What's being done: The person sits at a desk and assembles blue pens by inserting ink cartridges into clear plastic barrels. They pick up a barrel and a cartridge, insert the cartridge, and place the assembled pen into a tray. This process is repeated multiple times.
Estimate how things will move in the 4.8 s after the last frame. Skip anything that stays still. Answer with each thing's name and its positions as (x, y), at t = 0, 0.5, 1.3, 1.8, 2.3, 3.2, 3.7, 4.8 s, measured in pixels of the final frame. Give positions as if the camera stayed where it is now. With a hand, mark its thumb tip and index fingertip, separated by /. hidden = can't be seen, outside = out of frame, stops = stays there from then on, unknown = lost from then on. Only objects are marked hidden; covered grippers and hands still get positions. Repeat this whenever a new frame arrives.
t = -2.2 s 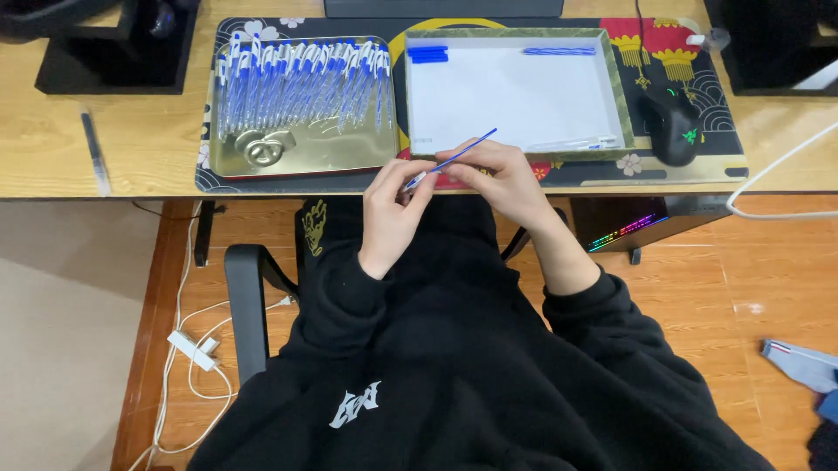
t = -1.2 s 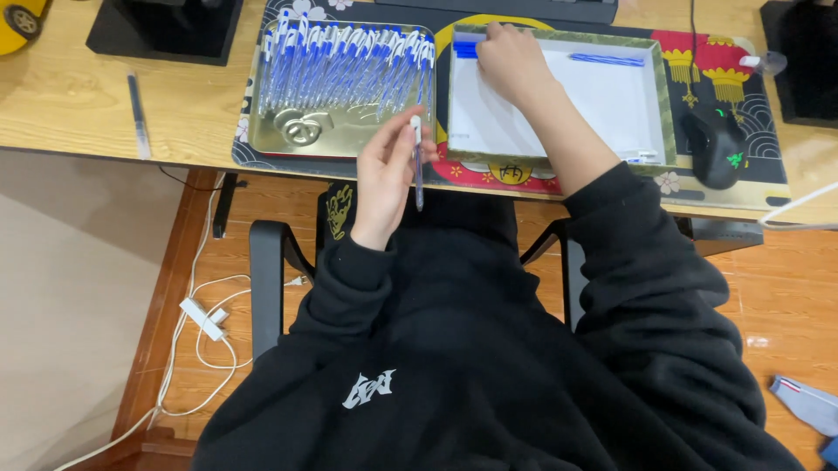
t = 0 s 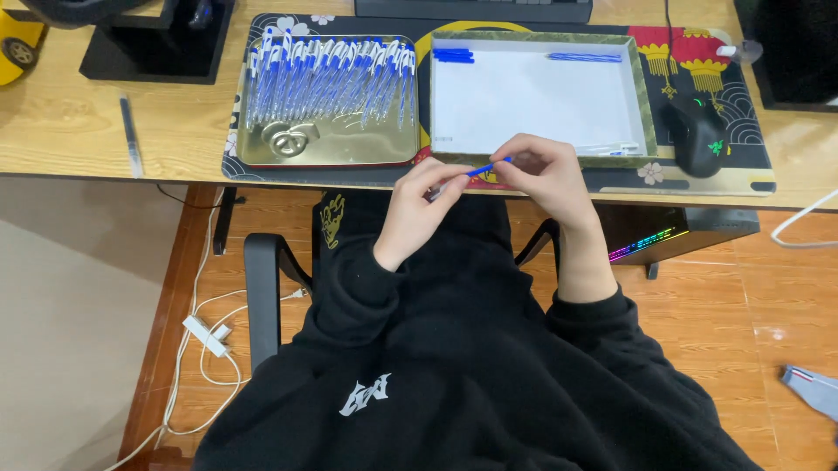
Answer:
clear pen barrel with white clip: (441, 188) (438, 196) (437, 189) (447, 182) (443, 180) (471, 199) (476, 188) (296, 71)
blue pen plunger: (488, 167) (477, 175) (466, 170) (463, 167) (464, 164) (484, 173) (497, 180) hidden
left hand: (464, 178)/(474, 169) (463, 188)/(465, 175) (457, 181)/(459, 166) (460, 186)/(461, 156) (461, 183)/(460, 158) (484, 202)/(486, 186) (478, 196)/(481, 178) (324, 68)/(322, 58)
right hand: (491, 163)/(487, 158) (481, 171)/(474, 165) (467, 169)/(471, 157) (468, 168)/(459, 156) (505, 153)/(492, 135) (485, 179)/(503, 116) (504, 176)/(514, 109) (580, 130)/(579, 129)

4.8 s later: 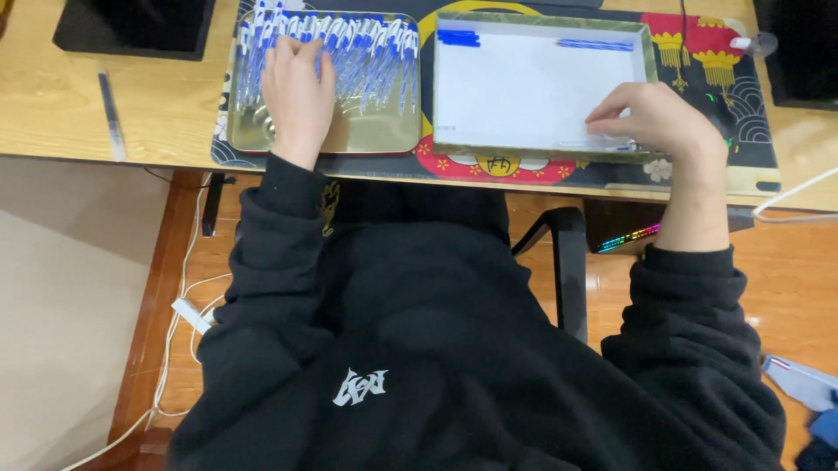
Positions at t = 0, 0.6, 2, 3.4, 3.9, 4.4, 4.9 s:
clear pen barrel with white clip: hidden (588, 129) (369, 162) (402, 191) (411, 189) stops
black computer mouse: (703, 138) (703, 138) (697, 116) (697, 114) (699, 116) (719, 107) (705, 119)
left hand: (323, 53)/(321, 41) (374, 92)/(381, 79) (366, 181)/(367, 167) (402, 199)/(423, 179) (419, 193)/(425, 179) (414, 187)/(423, 169) (413, 187)/(422, 171)
right hand: (590, 128)/(588, 126) (594, 131)/(595, 126) (685, 126)/(716, 99) (689, 114)/(710, 93) (696, 97)/(697, 87) (715, 87)/(715, 85) (695, 122)/(719, 99)

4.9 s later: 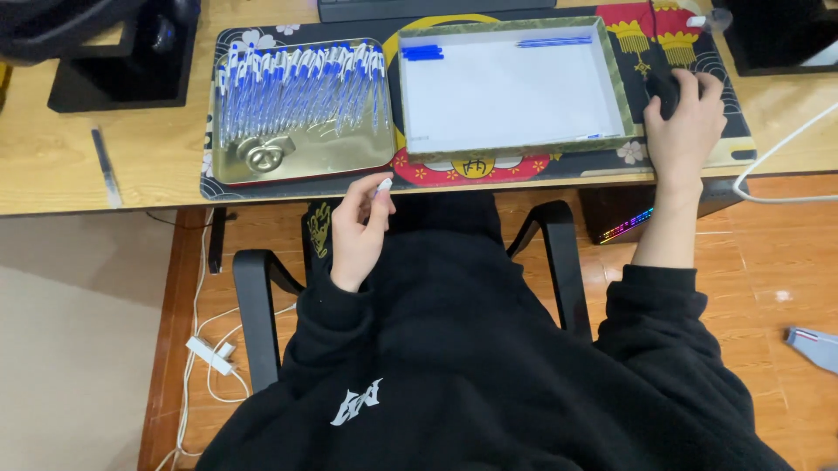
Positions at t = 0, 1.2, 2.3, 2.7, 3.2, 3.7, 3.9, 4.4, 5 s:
clear pen barrel with white clip: (380, 191) (371, 187) (384, 210) (383, 210) (363, 202) (353, 188) (360, 186) (380, 208) (396, 213)
black computer mouse: (666, 94) (671, 104) (671, 104) (671, 104) (671, 104) (671, 104) (671, 104) (672, 82) (643, 82)
left hand: (385, 192)/(392, 177) (374, 188)/(379, 175) (401, 200)/(405, 190) (400, 200)/(404, 191) (378, 190)/(386, 184) (368, 174)/(377, 170) (374, 175)/(382, 172) (399, 198)/(409, 195) (413, 207)/(423, 205)
right hand: (657, 99)/(675, 74) (419, 141)/(419, 138) (405, 200)/(398, 192) (397, 197)/(392, 190) (411, 14)/(406, 9) unknown

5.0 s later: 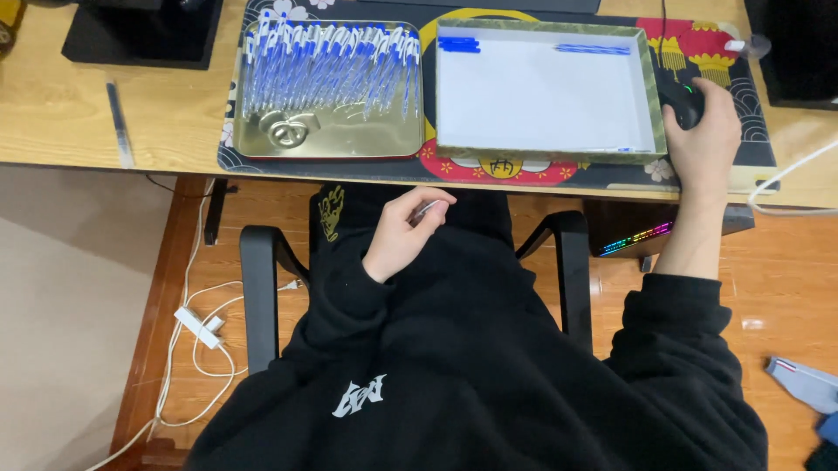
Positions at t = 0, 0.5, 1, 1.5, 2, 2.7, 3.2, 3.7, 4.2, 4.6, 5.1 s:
clear pen barrel with white clip: (426, 209) (421, 211) (418, 209) (409, 197) (418, 198) (419, 197) (423, 199) (424, 200) (424, 200) (424, 200) (384, 129)
black computer mouse: (681, 102) (686, 109) (703, 108) (705, 107) (700, 99) (721, 120) (722, 123) (713, 118) (713, 120) (712, 119) (713, 135)
left hand: (444, 205)/(453, 204) (441, 205)/(451, 202) (438, 202)/(448, 199) (428, 187)/(436, 187) (436, 192)/(443, 191) (436, 192)/(445, 191) (441, 194)/(449, 192) (441, 196)/(450, 195) (442, 196)/(449, 196) (442, 196)/(450, 195) (347, 89)/(362, 74)
right hand: (672, 107)/(697, 83) (676, 108)/(696, 83) (689, 104)/(717, 80) (698, 104)/(723, 86) (690, 104)/(710, 81) (713, 123)/(736, 104) (713, 125)/(736, 106) (707, 119)/(730, 98) (707, 120)/(729, 100) (705, 116)/(729, 98) (544, 131)/(541, 131)

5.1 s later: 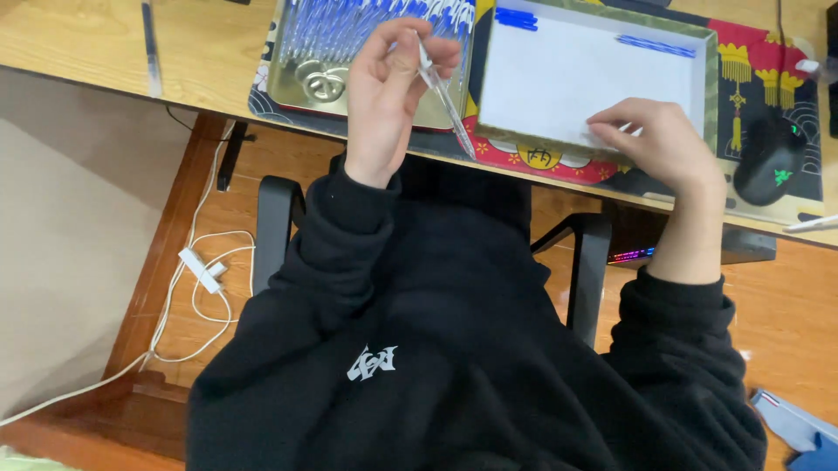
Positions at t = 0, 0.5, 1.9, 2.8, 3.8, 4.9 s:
clear pen barrel with white clip: (443, 97) (446, 145) (485, 177) (467, 170) (455, 165) (462, 175)
blue ink cartridge: hidden hidden (524, 176) (499, 159) hidden hidden
blue pen plunger: hidden hidden hidden hidden (519, 34) (509, 163)
left hand: (414, 46)/(429, 33) (471, 102)/(479, 101) (509, 180)/(519, 171) (491, 167)/(498, 156) (481, 162)/(487, 157) (488, 173)/(494, 169)
right hand: (597, 127)/(592, 126) (641, 67)/(637, 63) (552, 175)/(544, 171) (497, 169)/(485, 145) (523, 37)/(520, 27) (651, 119)/(645, 102)

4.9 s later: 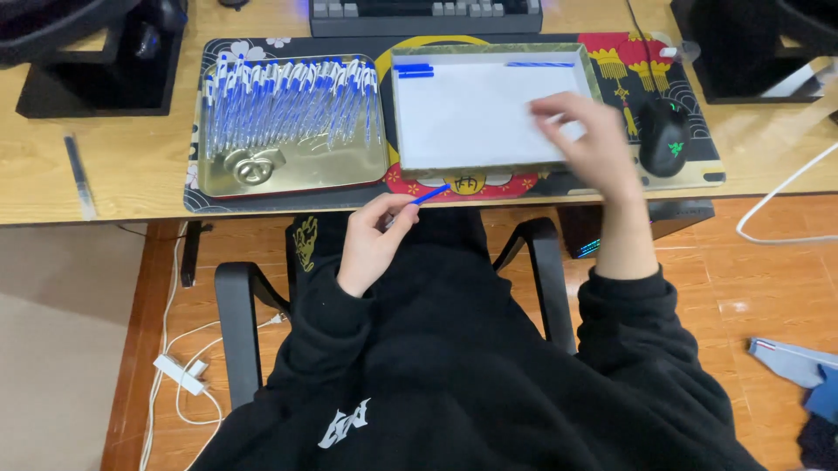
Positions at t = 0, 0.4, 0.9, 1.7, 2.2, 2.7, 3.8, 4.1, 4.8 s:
clear pen barrel with white clip: (393, 215) (390, 214) (388, 214) (407, 226) (404, 228) (412, 214) (394, 173) (308, 79) hidden
blue pen plunger: (432, 194) (432, 190) (428, 192) (443, 205) (434, 206) (417, 209) (378, 124) (316, 50) hidden
black computer mouse: (663, 136) (642, 106) (640, 95) (646, 113) stops
left hand: (416, 207)/(420, 202) (415, 207)/(418, 202) (412, 207)/(417, 204) (430, 217)/(435, 208) (427, 217)/(432, 203) (419, 213)/(423, 196) (391, 156)/(360, 110) (318, 70)/(319, 75) (405, 154)/(402, 138)
right hand: (541, 127)/(531, 114) (636, 105)/(654, 81) (634, 91)/(647, 77) (440, 206)/(436, 204) (443, 205)/(434, 194) (427, 225)/(416, 207) (412, 203)/(403, 196) (510, 136)/(495, 141) (536, 156)/(533, 161)

